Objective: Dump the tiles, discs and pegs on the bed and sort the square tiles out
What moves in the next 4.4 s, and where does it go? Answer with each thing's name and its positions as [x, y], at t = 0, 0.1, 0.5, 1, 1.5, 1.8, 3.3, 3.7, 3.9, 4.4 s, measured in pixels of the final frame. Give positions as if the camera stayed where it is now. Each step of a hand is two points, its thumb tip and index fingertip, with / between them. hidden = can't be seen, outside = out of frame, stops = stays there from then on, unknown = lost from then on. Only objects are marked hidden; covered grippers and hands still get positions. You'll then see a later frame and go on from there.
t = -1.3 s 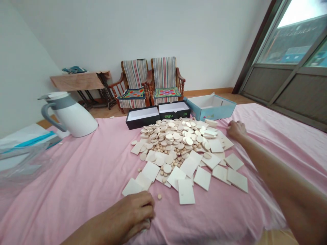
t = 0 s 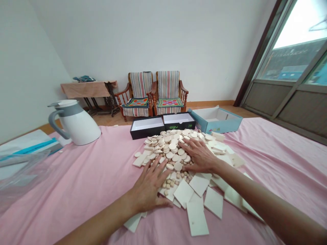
pile of wooden tiles, discs and pegs: [180, 163] [179, 163] [180, 164] [177, 165] [172, 165] [176, 167] [174, 169] stops
left hand: [174, 209]/[174, 171] [169, 204]/[169, 170] [157, 196]/[158, 170] [149, 176]/[142, 150] [154, 170]/[148, 148] [172, 147]/[165, 131] [166, 137]/[163, 135] [166, 140]/[162, 137] [158, 132]/[157, 131] [152, 129]/[150, 129]
right hand: [182, 168]/[179, 144] [181, 169]/[177, 142] [177, 173]/[168, 157] [172, 162]/[168, 146] [182, 166]/[174, 153] [187, 137]/[189, 129] [165, 135]/[168, 131] [166, 137]/[168, 133] [173, 127]/[172, 127] [182, 126]/[178, 126]

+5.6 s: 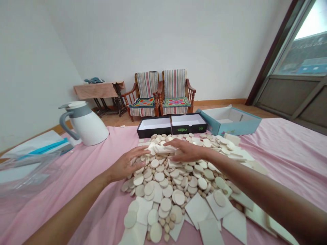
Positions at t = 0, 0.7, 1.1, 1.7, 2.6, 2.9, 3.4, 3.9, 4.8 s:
pile of wooden tiles, discs and pegs: [179, 178] [183, 170] [181, 170] [178, 169] [176, 169] [176, 171] [181, 172] [178, 172] [173, 170]
left hand: [145, 164]/[151, 153] [187, 232]/[200, 192] [189, 221]/[209, 193] [214, 229]/[236, 212] [176, 196]/[185, 172] [171, 189]/[177, 166] [160, 177]/[159, 154] [168, 189]/[174, 170] [213, 222]/[217, 213]
right hand: [172, 158]/[166, 145] [231, 169]/[236, 143] [224, 161]/[226, 139] [212, 160]/[214, 141] [175, 149]/[172, 145] [175, 143]/[175, 139] unknown

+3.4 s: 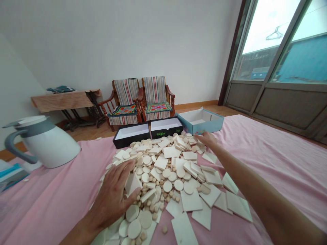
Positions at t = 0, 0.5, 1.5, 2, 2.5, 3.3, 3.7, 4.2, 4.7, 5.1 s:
pile of wooden tiles, discs and pegs: [161, 177] [160, 178] [155, 177] [159, 178] [152, 177] [151, 174] [151, 175] [149, 178] [149, 179] [148, 176]
left hand: [137, 187]/[136, 163] [146, 198]/[150, 176] [187, 219]/[192, 208] [154, 183]/[159, 174] [213, 241]/[220, 203] [200, 188]/[201, 178] [194, 176]/[198, 174] [148, 157]/[153, 148] [179, 184]/[182, 170] [214, 192]/[209, 177]

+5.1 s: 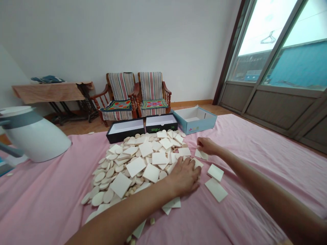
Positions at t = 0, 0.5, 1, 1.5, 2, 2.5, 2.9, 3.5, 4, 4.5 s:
square wooden tile: [216, 172] [216, 172] [216, 172] [216, 172] [216, 172] [216, 172] [216, 172] [226, 187] [234, 175] [242, 194]
square wooden tile: [216, 189] [216, 189] [216, 189] [216, 189] [216, 189] [216, 189] [216, 189] [216, 189] [216, 189] [248, 209]
square wooden tile: [197, 164] [197, 164] [197, 164] [197, 164] [197, 164] [197, 164] [197, 164] [201, 176] stops
square wooden tile: [201, 154] [201, 154] [201, 154] [201, 154] [200, 154] [189, 143] hidden hidden hidden hidden
left hand: [203, 185]/[200, 171] [181, 168]/[181, 167] [190, 177]/[186, 169] [188, 180]/[183, 169] [186, 179]/[182, 169] [181, 169]/[179, 159] [159, 151]/[157, 138] [199, 188]/[200, 176] [198, 187]/[200, 168] [198, 184]/[199, 173]
right hand: [198, 146]/[196, 146] [186, 160]/[182, 147] [188, 164]/[182, 151] [171, 149]/[170, 139] [201, 161]/[201, 153] [191, 151]/[191, 145] [189, 155]/[188, 151] [230, 204]/[212, 185] [230, 178]/[229, 177] [252, 212]/[234, 191]

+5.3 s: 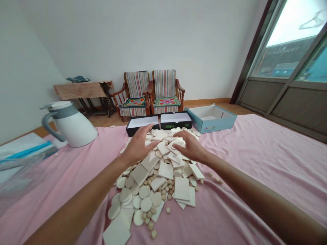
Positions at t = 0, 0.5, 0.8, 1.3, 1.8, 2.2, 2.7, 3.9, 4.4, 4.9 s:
left hand: [158, 140]/[154, 126] outside/[130, 196] [122, 212]/[135, 184] [150, 159]/[151, 148] [131, 153]/[127, 141] [139, 163]/[134, 146] [148, 160]/[141, 142] [159, 156]/[147, 141] [155, 154]/[151, 144] unknown
right hand: [173, 145]/[172, 137] [141, 239]/[131, 199] [141, 196]/[134, 179] [153, 159]/[148, 145] [185, 147]/[185, 142] [185, 178]/[187, 171] [175, 167]/[180, 148] [178, 164]/[177, 147] [166, 165]/[165, 141] [158, 140]/[160, 125]

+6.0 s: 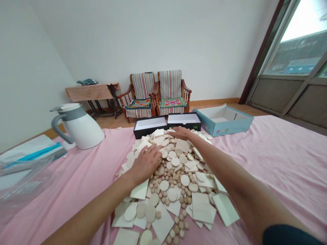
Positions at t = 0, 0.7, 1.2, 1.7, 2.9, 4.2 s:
pile of wooden tiles, discs and pegs: [169, 180] [171, 180] [171, 180] [176, 180] [177, 173] [175, 180]
left hand: [159, 161]/[161, 158] [152, 145]/[153, 139] [164, 144]/[164, 141] [169, 177]/[171, 158] [185, 138]/[184, 135] [138, 168]/[140, 163]
right hand: [167, 132]/[172, 130] [173, 155]/[170, 145] [179, 141]/[184, 139] [194, 147]/[191, 140] [185, 137]/[190, 134] [206, 148]/[208, 146]

